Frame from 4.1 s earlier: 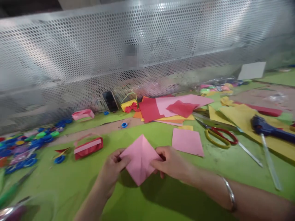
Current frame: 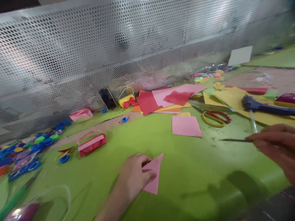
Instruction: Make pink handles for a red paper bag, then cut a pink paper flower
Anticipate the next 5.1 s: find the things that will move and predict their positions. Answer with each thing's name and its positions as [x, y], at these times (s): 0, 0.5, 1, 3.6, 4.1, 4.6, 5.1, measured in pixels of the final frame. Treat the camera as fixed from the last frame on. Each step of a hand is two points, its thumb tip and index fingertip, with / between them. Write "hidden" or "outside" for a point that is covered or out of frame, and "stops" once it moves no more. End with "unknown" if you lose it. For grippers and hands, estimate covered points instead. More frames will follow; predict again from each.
folded pink paper: [153, 174] [168, 173] [170, 184] hidden [183, 179] [184, 172] [182, 178]
thin metal blade: hidden [231, 167] [226, 183] [211, 179] [224, 189] [227, 193] [212, 146]
left hand: [154, 168]/[154, 164] [177, 190]/[174, 179] [168, 192]/[158, 160] unknown

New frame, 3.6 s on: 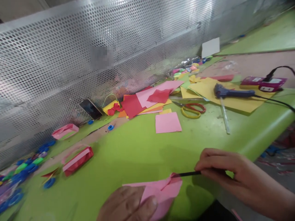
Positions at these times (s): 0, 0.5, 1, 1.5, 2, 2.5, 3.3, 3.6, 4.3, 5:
folded pink paper: hidden [166, 179] [167, 172] [165, 179] [164, 196] [166, 179] [131, 146] [133, 151] [133, 151] [136, 158]
thin metal blade: [187, 174] [201, 180] [204, 184] [189, 141] [189, 141] [189, 141] hidden hidden hidden hidden
right hand: [200, 168]/[197, 178] [214, 179]/[208, 185] [216, 184]/[212, 194] [211, 165]/[203, 159] [188, 187]/[172, 177] [182, 172]/[180, 170] [134, 143]/[147, 143] [136, 149]/[146, 151] [138, 145]/[147, 146] [147, 153]/[138, 158]

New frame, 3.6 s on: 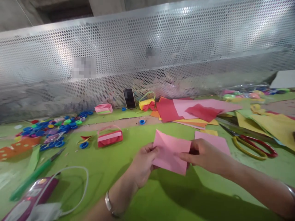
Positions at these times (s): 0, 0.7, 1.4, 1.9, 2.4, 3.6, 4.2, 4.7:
folded pink paper: [171, 152] [171, 153] [173, 161] [178, 177] [185, 173] [170, 165] [181, 166] [177, 154]
left hand: [161, 148]/[165, 149] [169, 152]/[169, 148] [167, 149]/[169, 148] [172, 161]/[173, 170] [185, 175]/[176, 179] [165, 154]/[166, 164] [174, 164]/[174, 169] [171, 162]/[169, 158]
right hand: [177, 153]/[187, 160] [180, 149]/[188, 155] [186, 163]/[174, 162] [182, 156]/[176, 150] [183, 149]/[187, 156] [182, 159]/[189, 159] [182, 164]/[177, 166] [187, 150]/[183, 152]

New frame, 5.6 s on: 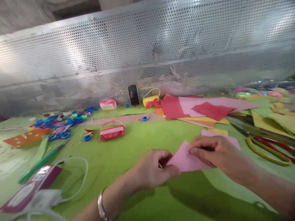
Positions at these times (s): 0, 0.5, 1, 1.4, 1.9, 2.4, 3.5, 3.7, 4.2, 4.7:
folded pink paper: [188, 160] [186, 168] [182, 171] [174, 159] [176, 168] [184, 146] [205, 186] [197, 175] [179, 149] [177, 167]
left hand: [179, 172]/[174, 173] [187, 181]/[178, 192] unknown
right hand: [186, 151]/[191, 159] [183, 158]/[192, 168] [185, 190]/[187, 189] [197, 168]/[211, 179] [183, 172]/[200, 186] [192, 147]/[210, 154] [185, 143]/[190, 152] [186, 138]/[192, 149] [185, 146]/[183, 145] [186, 171]/[194, 176]

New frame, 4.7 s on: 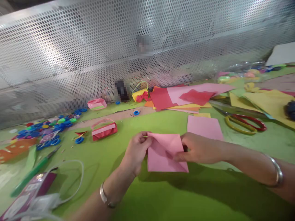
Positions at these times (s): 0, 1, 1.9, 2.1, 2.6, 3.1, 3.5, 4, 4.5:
folded pink paper: [166, 152] [158, 183] [160, 175] [159, 179] [164, 192] [168, 198] [170, 200] [173, 208] [197, 191]
thin metal blade: hidden [235, 150] outside outside [221, 195] [239, 213] outside outside outside
left hand: [154, 136]/[153, 136] [169, 161]/[162, 148] [175, 155]/[162, 144] [176, 157]/[162, 145] [177, 166]/[169, 149] [183, 173]/[174, 154] [189, 180]/[179, 162] [181, 177]/[180, 185] [209, 220]/[211, 187]
right hand: [173, 154]/[180, 157] [265, 183]/[250, 156] outside/[284, 197] outside/[290, 204] [248, 209]/[232, 200] outside outside outside outside

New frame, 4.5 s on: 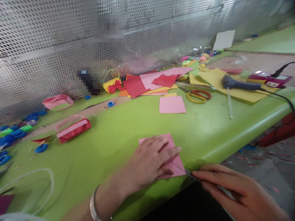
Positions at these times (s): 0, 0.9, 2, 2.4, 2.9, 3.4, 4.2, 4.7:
folded pink paper: [168, 157] [170, 157] [166, 151] [167, 152] [167, 151] [165, 152] [160, 147] [143, 136]
thin metal blade: [190, 174] [187, 180] [184, 171] [174, 175] [171, 179] [164, 184] [187, 103] [185, 102]
left hand: [176, 173]/[178, 150] [180, 180]/[182, 153] [163, 176]/[171, 153] [164, 177]/[170, 153] [163, 179]/[171, 154] [162, 178]/[171, 155] [154, 173]/[160, 140] [129, 136]/[127, 118]
right hand: [202, 182]/[189, 175] [198, 184]/[185, 181] [198, 180]/[184, 172] [187, 186]/[175, 179] [184, 188]/[173, 181] [177, 191]/[163, 190] [189, 111]/[182, 115] [140, 127]/[137, 115]

